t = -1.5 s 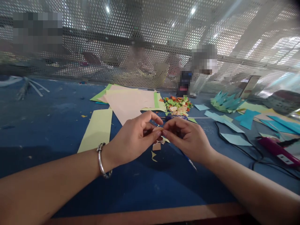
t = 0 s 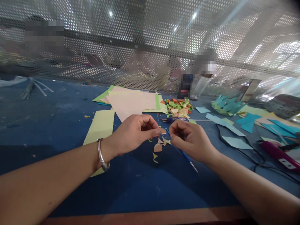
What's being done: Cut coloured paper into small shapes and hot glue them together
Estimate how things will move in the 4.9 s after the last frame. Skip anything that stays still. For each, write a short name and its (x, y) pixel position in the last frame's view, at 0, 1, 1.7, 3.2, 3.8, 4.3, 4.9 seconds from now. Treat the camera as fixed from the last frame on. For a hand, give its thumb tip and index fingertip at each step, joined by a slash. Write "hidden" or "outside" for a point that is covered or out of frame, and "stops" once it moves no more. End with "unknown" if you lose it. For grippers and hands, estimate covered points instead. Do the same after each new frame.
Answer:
left hand: (166, 133)/(159, 133) (166, 131)/(162, 133) (173, 136)/(172, 137) (172, 136)/(168, 137) (171, 137)/(166, 142) (173, 139)/(168, 145) (166, 140)/(161, 144)
right hand: (171, 137)/(173, 139) (167, 138)/(163, 137) (167, 134)/(168, 137) (166, 134)/(166, 134) (166, 133)/(168, 135) stops

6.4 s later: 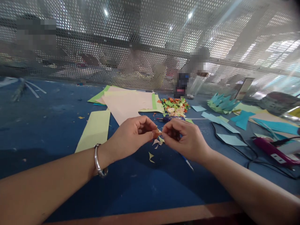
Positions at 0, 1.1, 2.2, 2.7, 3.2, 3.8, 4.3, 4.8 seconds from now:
right hand: (163, 134)/(164, 137) (162, 136)/(158, 134) (163, 137)/(158, 136) (161, 137)/(157, 134) (161, 136)/(159, 131) (162, 133)/(160, 130) stops

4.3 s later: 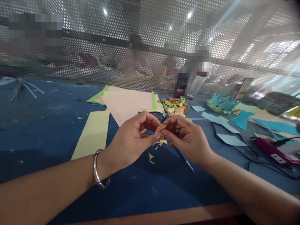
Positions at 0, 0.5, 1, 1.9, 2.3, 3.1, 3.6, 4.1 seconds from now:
small peach paper cutout: (160, 129) (162, 129) (160, 130) (156, 128) (156, 129) (157, 131) (159, 130) (149, 120)
left hand: (166, 135)/(160, 129) (165, 133)/(158, 127) (163, 132)/(155, 129) (160, 130)/(153, 124) (159, 130)/(152, 123) (160, 130)/(155, 126) (160, 131)/(162, 130) (150, 122)/(150, 120)
right hand: (161, 132)/(163, 129) (161, 131)/(162, 130) (162, 130)/(163, 129) (161, 131)/(160, 131) (160, 133)/(159, 132) (163, 129)/(160, 132) (159, 134)/(160, 132) (180, 120)/(184, 123)

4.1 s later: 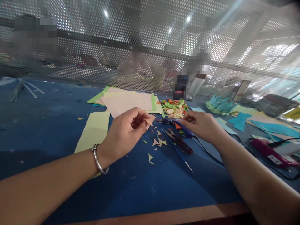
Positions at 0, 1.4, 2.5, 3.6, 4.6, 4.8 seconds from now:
small peach paper cutout: (150, 121) (144, 117) (147, 118) (146, 117) (146, 114) (149, 112)
blue hot glue gun: (177, 123) hidden (179, 108) (179, 108) (181, 106) (181, 106)
left hand: (151, 123)/(151, 120) (145, 117)/(146, 113) (146, 119)/(149, 113) (146, 117)/(148, 112) (146, 117)/(147, 112) (148, 116)/(146, 109)

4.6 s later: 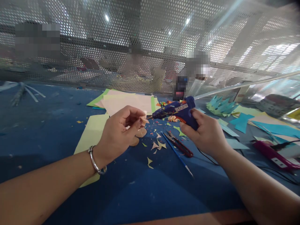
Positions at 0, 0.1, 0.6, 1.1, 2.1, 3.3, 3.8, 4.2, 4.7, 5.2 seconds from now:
small peach paper cutout: (144, 118) (146, 117) (145, 124) (145, 129) (152, 140) (154, 136) (157, 131) (157, 132) (159, 132) (160, 134)
blue hot glue gun: (179, 110) (180, 109) (178, 119) (177, 124) (174, 125) stops
left hand: (144, 121)/(145, 116) (146, 121)/(143, 113) (150, 125)/(146, 118) (149, 129)/(147, 128) (154, 139)/(155, 140) (154, 136)/(157, 133) (155, 132)/(159, 127) (159, 132)/(160, 125) (163, 140)/(165, 128) (163, 137)/(165, 126)
right hand: (181, 124)/(188, 125) (181, 123)/(188, 125) (179, 125)/(187, 129) (174, 129)/(189, 133) (156, 147)/(153, 143) (161, 142)/(157, 142) (162, 138)/(160, 135) (162, 139)/(160, 134) (164, 137)/(162, 134) (165, 136)/(163, 135)

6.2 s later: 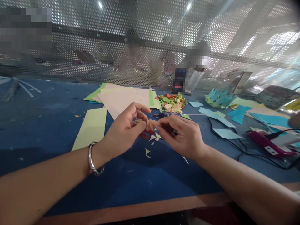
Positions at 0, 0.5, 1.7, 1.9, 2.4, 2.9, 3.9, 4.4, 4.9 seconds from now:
small peach paper cutout: (151, 126) (149, 126) (146, 122) (146, 119) (140, 112) (141, 116) (141, 115) (140, 115) (139, 119)
blue hot glue gun: (168, 115) (168, 115) (168, 115) (172, 116) (174, 110) (177, 100) (192, 86) (176, 105) (171, 109)
left hand: (152, 121)/(149, 112) (149, 125)/(151, 119) (148, 122)/(145, 121) (148, 118)/(143, 118) (140, 111)/(134, 108) (142, 114)/(138, 112) (141, 113)/(137, 111) (140, 112)/(136, 111) (142, 114)/(139, 115)
right hand: (159, 127)/(158, 127) (157, 129)/(156, 127) (174, 116)/(177, 119) (176, 121)/(184, 123) (177, 118)/(183, 118) (179, 109)/(184, 111) (183, 107)/(185, 109) (173, 119)/(176, 126) (173, 121)/(177, 127)

